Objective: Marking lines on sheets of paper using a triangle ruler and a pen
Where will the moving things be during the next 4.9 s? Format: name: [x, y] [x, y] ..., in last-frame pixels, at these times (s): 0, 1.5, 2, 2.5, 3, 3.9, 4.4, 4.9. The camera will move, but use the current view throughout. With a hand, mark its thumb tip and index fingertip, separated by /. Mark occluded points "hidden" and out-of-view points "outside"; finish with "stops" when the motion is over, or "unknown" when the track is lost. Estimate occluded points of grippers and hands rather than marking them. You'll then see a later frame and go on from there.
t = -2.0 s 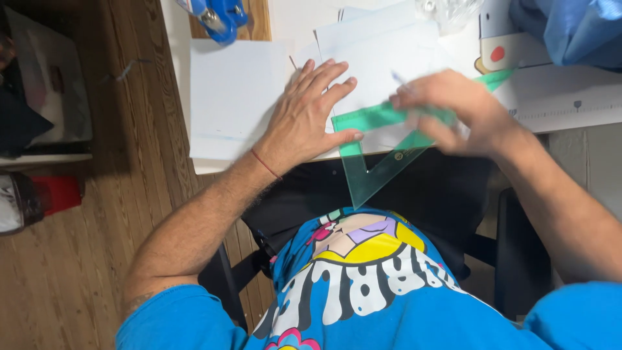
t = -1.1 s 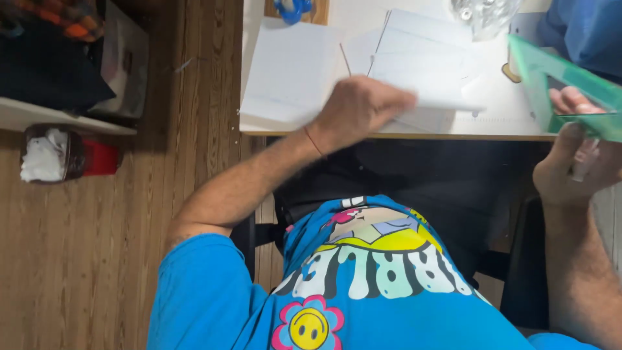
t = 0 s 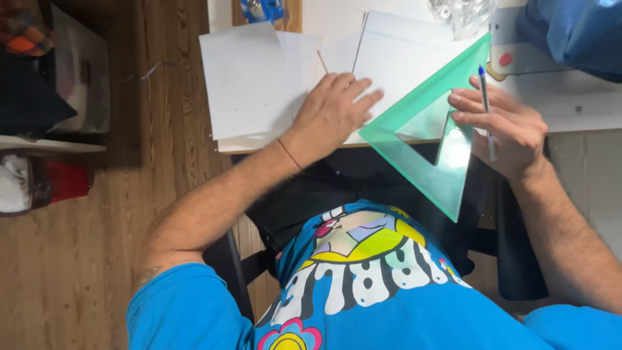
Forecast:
green triangle ruler: [437, 131] [415, 119] [418, 117] [415, 121] [415, 122] [429, 131] [441, 135] [408, 131]
blue ballpoint pen: [487, 113] [450, 130] [466, 113] [411, 81] [418, 82] [447, 139] [463, 147] [411, 152]
white paper sheet: [403, 68] [403, 68] [403, 68] [403, 68] [403, 68] [401, 83] [390, 81] [384, 73]
stack of white paper sheets: [400, 76] [400, 76] [400, 76] [400, 76] [400, 76] [399, 92] [390, 88] [385, 81]
left hand: [368, 114]/[382, 91] [372, 141]/[359, 82] [374, 134]/[360, 80] [372, 136]/[359, 81] [371, 136]/[357, 81] [357, 125]/[343, 114] [357, 101]/[370, 71] [371, 132]/[369, 69]
right hand: [460, 112]/[455, 117] [435, 145]/[427, 129] [441, 156]/[439, 111] [395, 87]/[391, 84] [398, 95]/[398, 95] [440, 152]/[435, 142] [445, 150]/[445, 146] [421, 159]/[406, 148]

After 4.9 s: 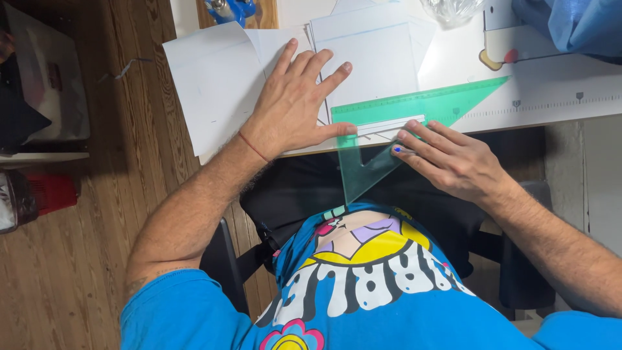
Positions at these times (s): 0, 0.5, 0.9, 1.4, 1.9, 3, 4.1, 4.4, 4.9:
blue ballpoint pen: [401, 151] [405, 146] [404, 145] [402, 147] [397, 148] [397, 145] [439, 68] [438, 73] [413, 76]
right hand: [413, 156]/[395, 147] [412, 154]/[396, 144] [411, 153]/[395, 143] [408, 155]/[393, 145] [404, 156]/[388, 146] [405, 156]/[391, 146] [419, 82]/[413, 83] [418, 83]/[408, 86] [388, 86]/[381, 81]

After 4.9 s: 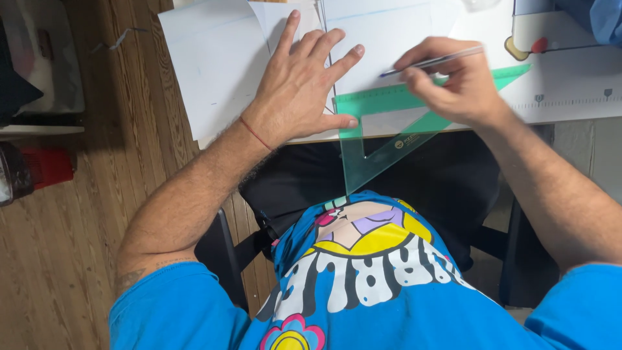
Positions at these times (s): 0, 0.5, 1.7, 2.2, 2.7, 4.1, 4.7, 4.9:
green triangle ruler: [402, 119] [403, 117] [515, 118] [487, 78] [464, 46] [444, 104] [423, 88] [410, 98]
blue ballpoint pen: [431, 62] [416, 68] [579, 124] hidden hidden [485, 114] [517, 98] [496, 107]
white paper sheet: [379, 51] [379, 51] [386, 57] [285, 79] [219, 91] [221, 85] stops
left hand: [358, 126]/[363, 45] [359, 126]/[364, 45] [381, 110]/[382, 114] [255, 152]/[262, 128] [258, 150]/[239, 113] [386, 135]/[381, 130] [364, 143]/[361, 136] [376, 152]/[370, 144]
right hand: [403, 72]/[396, 66] [399, 79]/[387, 81] [544, 129]/[549, 117] unknown

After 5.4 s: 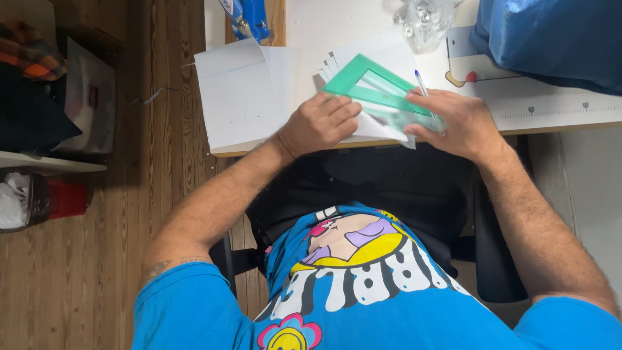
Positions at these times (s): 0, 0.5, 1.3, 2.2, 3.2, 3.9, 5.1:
green triangle ruler: [374, 89] [373, 82] [466, 104] [466, 104] [466, 104] [466, 104] [403, 70]
blue ballpoint pen: [428, 98] [419, 98] hidden hidden hidden hidden [465, 57]
bunch of white paper sheets: [374, 122] [372, 125] [368, 91] [352, 76] [328, 89] [307, 104] [243, 92]
left hand: [363, 125]/[353, 121] [359, 131]/[358, 122] [343, 160]/[339, 148] [248, 58]/[255, 79] [275, 94]/[270, 102] [286, 109]/[280, 110] [327, 48]/[332, 21]
right hand: [410, 127]/[409, 98] [398, 120]/[401, 97] [419, 86]/[394, 99] [401, 82]/[400, 75] [386, 90]/[385, 93] [353, 151]/[347, 140] [432, 106]/[435, 83]

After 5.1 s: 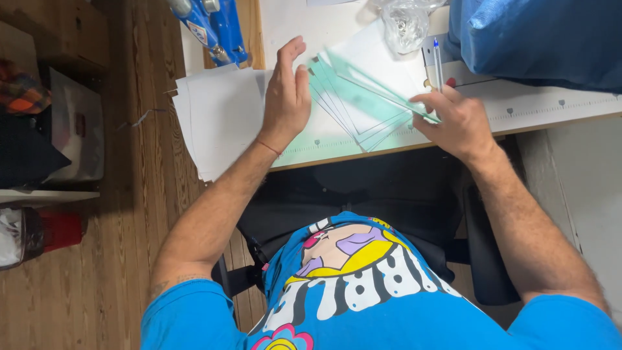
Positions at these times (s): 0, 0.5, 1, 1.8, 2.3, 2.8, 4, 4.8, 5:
green triangle ruler: [379, 87] [398, 142] [391, 141] [386, 132] [393, 129] [394, 130] [392, 124] stops
blue ballpoint pen: [438, 70] [487, 105] [464, 88] [454, 107] [462, 102] [462, 100] [376, 87] [379, 96] [381, 93]
stack of white paper sheets: [367, 89] [337, 105] [338, 112] [332, 101] stops
white paper sheet: [374, 73] [342, 102] [341, 109] [336, 98] stops
left hand: [303, 71]/[305, 45] [356, 161]/[352, 122] [335, 152]/[324, 119] [360, 145]/[358, 115] [367, 164]/[362, 121] stops
right hand: [412, 118]/[412, 97] [449, 154]/[454, 121] [441, 164]/[426, 117] [437, 149]/[444, 114] [447, 142]/[453, 107] [448, 140]/[453, 108] [378, 77]/[357, 84] [380, 95]/[356, 104] [385, 84]/[361, 91]

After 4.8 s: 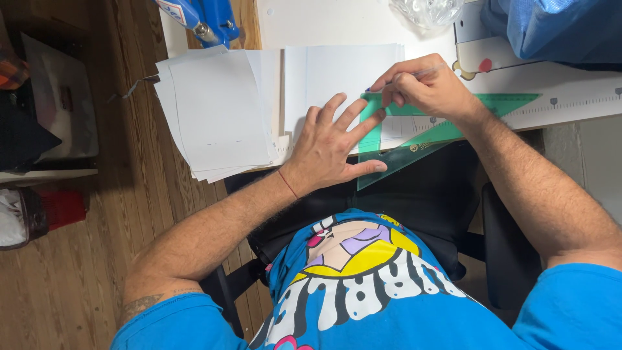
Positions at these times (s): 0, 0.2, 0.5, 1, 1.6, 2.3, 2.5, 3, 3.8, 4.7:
green triangle ruler: [416, 124] [416, 126] [420, 127] [438, 132] [412, 125] [482, 99] [473, 114] [458, 127] [418, 124] [422, 125]
blue ballpoint pen: [400, 82] [404, 80] [439, 131] [480, 148] [453, 139] [528, 132] [523, 142] [494, 154] [441, 151] [477, 103]
stack of white paper sheets: [340, 87] [340, 87] [349, 99] [347, 105] [352, 103] [356, 109] [356, 109] [357, 104] [354, 83] [354, 83]
white paper sheet: [345, 83] [345, 83] [352, 91] [347, 82] [354, 73] [353, 46] [336, 10] [307, 43] stops
left hand: [386, 169]/[382, 115] [386, 168]/[382, 112] [352, 118]/[339, 93] [340, 98]/[341, 58] [338, 126]/[342, 81] [328, 44]/[323, 41] outside/[309, 3] [352, 127]/[349, 97] [365, 130]/[381, 105] [371, 136]/[382, 105]
right hand: [402, 80]/[373, 91] [409, 69]/[380, 76] [422, 172]/[416, 124] [460, 132]/[453, 126] [437, 132]/[429, 125] [519, 116]/[510, 105] [516, 131]/[499, 116] [470, 139]/[468, 134] [434, 145]/[417, 138] [486, 117]/[454, 100]

